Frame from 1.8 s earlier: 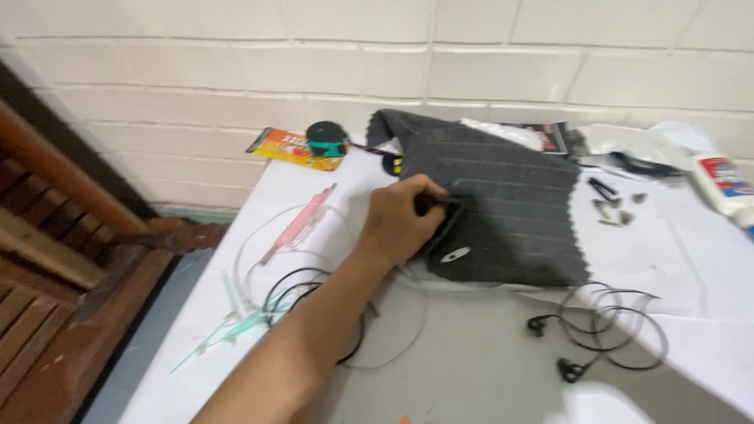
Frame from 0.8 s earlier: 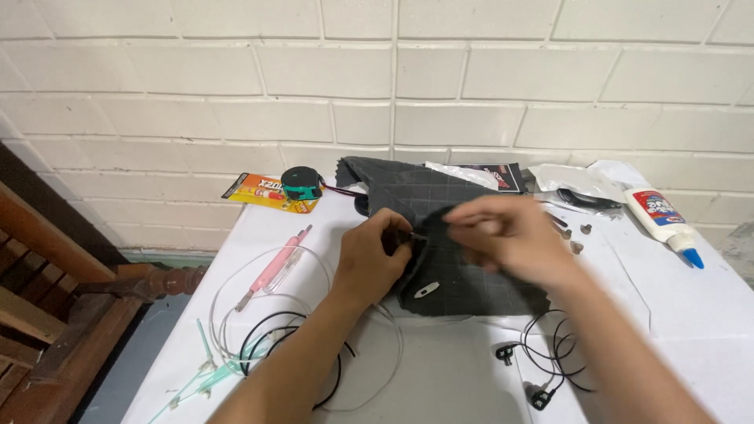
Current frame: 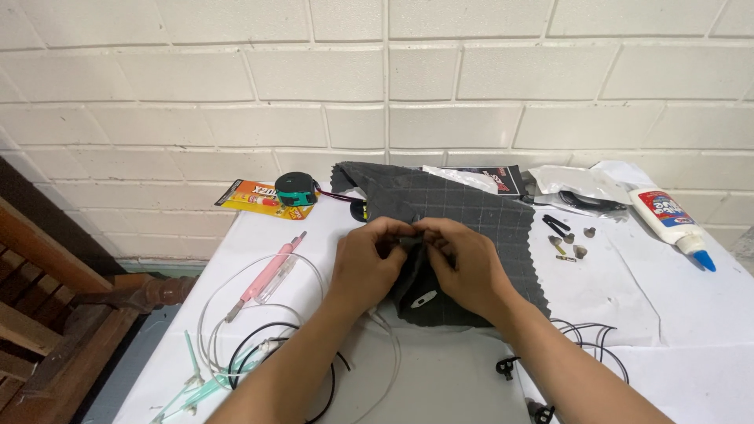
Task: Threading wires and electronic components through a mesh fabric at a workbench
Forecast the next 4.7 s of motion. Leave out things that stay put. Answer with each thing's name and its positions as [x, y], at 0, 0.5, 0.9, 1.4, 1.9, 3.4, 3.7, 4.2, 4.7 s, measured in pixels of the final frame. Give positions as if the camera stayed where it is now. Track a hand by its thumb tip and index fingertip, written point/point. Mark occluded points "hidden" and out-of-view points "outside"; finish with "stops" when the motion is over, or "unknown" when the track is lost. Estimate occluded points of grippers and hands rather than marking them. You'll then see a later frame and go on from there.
left hand: [402, 246]/[412, 229] [408, 242]/[408, 230] [394, 234]/[399, 222] [407, 251]/[416, 239] [411, 249]/[410, 232] [410, 244]/[411, 231] [401, 236]/[402, 223] [418, 247]/[416, 229] [406, 237]/[411, 234]
right hand: [429, 244]/[417, 220] [432, 247]/[419, 225] [427, 244]/[415, 228] [432, 246]/[418, 221] [430, 257]/[418, 226] [427, 243]/[423, 235] [425, 239]/[418, 239] [434, 244]/[423, 241] [428, 250]/[419, 233]

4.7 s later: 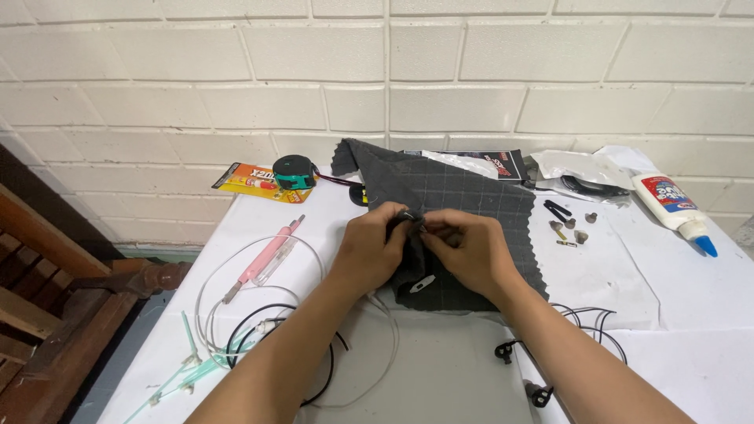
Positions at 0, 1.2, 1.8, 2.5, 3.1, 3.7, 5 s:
left hand: [406, 220]/[411, 217] [405, 236]/[415, 226] [415, 240]/[420, 234] [405, 217]/[407, 222] [412, 232]/[417, 230] [410, 225]/[416, 228] [403, 221]/[411, 219]
right hand: [428, 233]/[419, 216] [427, 248]/[412, 220] [427, 251]/[415, 223] [424, 234]/[420, 208] [427, 246]/[425, 229] [424, 248]/[417, 216] [421, 241]/[423, 236]

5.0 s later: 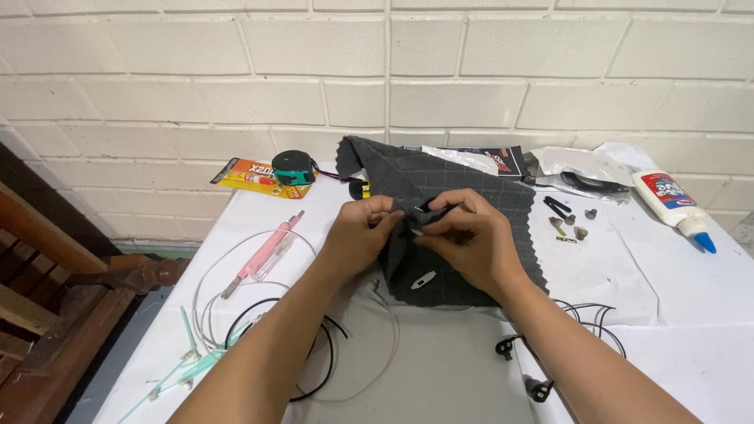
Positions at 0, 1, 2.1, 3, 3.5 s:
left hand: [404, 216]/[412, 214] [413, 229]/[418, 231] [409, 221]/[417, 214] [410, 221]/[417, 227] [411, 221]/[418, 227]
right hand: [421, 236]/[424, 232] [427, 240]/[425, 210] [419, 236]/[420, 225] [413, 237]/[421, 206] [415, 238]/[430, 206]

